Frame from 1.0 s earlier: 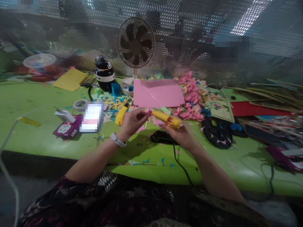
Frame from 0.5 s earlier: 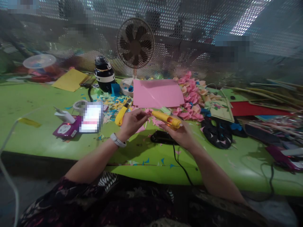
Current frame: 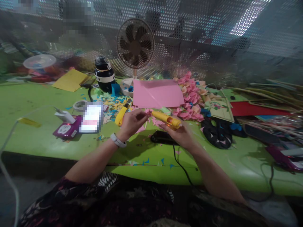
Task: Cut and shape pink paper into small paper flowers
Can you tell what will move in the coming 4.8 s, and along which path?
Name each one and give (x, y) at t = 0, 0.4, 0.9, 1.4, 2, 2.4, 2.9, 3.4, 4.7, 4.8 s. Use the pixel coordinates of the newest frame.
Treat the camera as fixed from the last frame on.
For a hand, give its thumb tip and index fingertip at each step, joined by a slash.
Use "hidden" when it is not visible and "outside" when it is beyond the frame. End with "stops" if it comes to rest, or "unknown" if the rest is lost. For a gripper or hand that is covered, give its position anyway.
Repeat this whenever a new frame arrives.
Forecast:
yellow hot glue gun: (167, 119) (167, 119) (192, 113) (247, 133) (217, 138) (216, 141) stops
small pink paper flower: (148, 112) (148, 112) (149, 112) (150, 113) (146, 109) (144, 106) (143, 106) (145, 110) (150, 111) (150, 112)
left hand: (151, 116)/(147, 118) (151, 114)/(148, 116) (149, 112)/(145, 115) (151, 113)/(146, 115) (146, 108)/(143, 111) (144, 107)/(141, 110) (143, 107)/(141, 110) (145, 112)/(142, 112) (152, 118)/(148, 113) (152, 118)/(148, 113)
right hand: (160, 125)/(159, 118) (160, 125)/(160, 119) (178, 115)/(181, 112) (230, 132)/(236, 133) (213, 141)/(218, 139) (168, 120)/(167, 121) (155, 121)/(156, 122) (157, 119)/(156, 121) (154, 115)/(155, 115) (153, 115)/(155, 115)

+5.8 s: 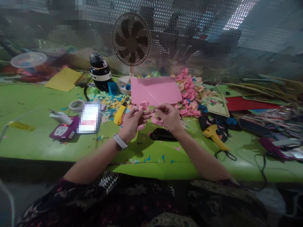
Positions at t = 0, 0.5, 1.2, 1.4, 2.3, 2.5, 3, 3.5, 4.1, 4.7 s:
left hand: (146, 108)/(141, 111) (147, 109)/(141, 111) (151, 113)/(141, 110) (151, 113)/(141, 110) (150, 112)/(142, 111) (150, 112)/(142, 110) (151, 113)/(142, 111) (151, 114)/(143, 111) stops
right hand: (154, 109)/(156, 111) (153, 110)/(156, 111) (152, 110)/(155, 111) (152, 110)/(155, 111) (154, 111)/(156, 110) (151, 116)/(151, 112) (151, 115)/(151, 114) (150, 115)/(153, 114) (151, 120)/(155, 115) (153, 119)/(154, 111)

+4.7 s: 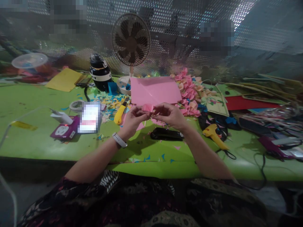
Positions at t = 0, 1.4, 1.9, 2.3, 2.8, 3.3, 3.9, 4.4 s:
left hand: (152, 115)/(145, 111) (152, 112)/(150, 114) (153, 115)/(153, 115) (151, 116)/(152, 114) (152, 117)/(154, 114) (152, 117)/(154, 114) (151, 117)/(154, 114) (151, 116)/(152, 115)
right hand: (152, 119)/(153, 111) (149, 115)/(153, 115) (152, 110)/(156, 111) (153, 109)/(156, 110) (153, 109)/(156, 111) (153, 110)/(156, 111) (154, 110)/(157, 108) (156, 111)/(158, 107)

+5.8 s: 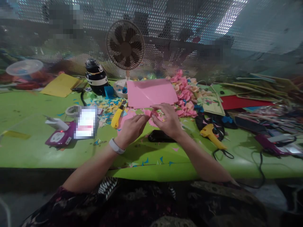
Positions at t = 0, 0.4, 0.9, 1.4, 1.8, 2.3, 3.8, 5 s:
small pink paper flower: (148, 113) (148, 114) (148, 113) (146, 112) (146, 112) (146, 112) (146, 112) (172, 94)
left hand: (147, 121)/(150, 119) (147, 120)/(149, 118) (147, 118)/(146, 118) (146, 118)/(144, 118) (147, 118)/(145, 118) (147, 117)/(145, 117) (145, 116)/(144, 116) (140, 115)/(140, 107)
right hand: (153, 114)/(150, 108) (152, 114)/(148, 109) (154, 114)/(151, 109) (151, 116)/(148, 113) (151, 114)/(148, 112) (150, 114)/(148, 112) (153, 116)/(150, 111) (174, 99)/(174, 100)

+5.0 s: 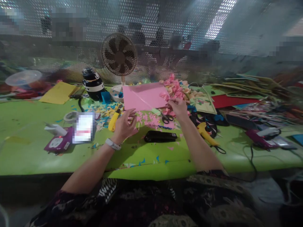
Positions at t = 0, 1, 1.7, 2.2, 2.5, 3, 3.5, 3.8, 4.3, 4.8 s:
small pink paper rectangle: (134, 124) (134, 124) (134, 124) (121, 114) (130, 119) (140, 121) (140, 121) (141, 121) (143, 121) (144, 119)
left hand: (136, 117)/(136, 109) (125, 109)/(124, 103) (99, 96)/(94, 91) (111, 98)/(109, 97) (134, 110)/(138, 112) (141, 116)/(145, 112) (145, 123)/(145, 110) (145, 123)/(145, 110) (144, 122)/(143, 108) (144, 120)/(142, 109)
right hand: (168, 101)/(168, 102) (151, 111)/(150, 111) (130, 126)/(126, 121) (132, 109)/(132, 112) (141, 120)/(137, 120) (146, 122)/(148, 122) (146, 121)/(149, 119) (146, 121)/(149, 120) (149, 117)/(152, 116) (150, 117)/(152, 119)

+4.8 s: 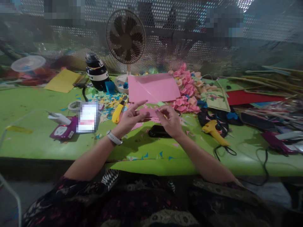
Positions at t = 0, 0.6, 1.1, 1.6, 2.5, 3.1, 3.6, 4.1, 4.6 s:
small pink paper rectangle: (151, 113) (152, 114) (151, 112) (153, 108) (141, 109) (146, 116) (145, 117) (147, 117) (148, 118)
left hand: (149, 114)/(148, 101) (151, 115)/(147, 102) (150, 115)/(146, 103) (145, 112)/(142, 101) (145, 106)/(142, 111) (147, 109)/(142, 114) (150, 116)/(145, 118) (151, 118)/(152, 118) (152, 117)/(154, 116)
right hand: (156, 111)/(159, 113) (151, 116)/(153, 119) (151, 116)/(154, 118) (154, 112)/(158, 116) (155, 112)/(158, 116) (155, 120)/(148, 120) (153, 120)/(148, 121) (151, 116)/(154, 117) (152, 116)/(154, 116)

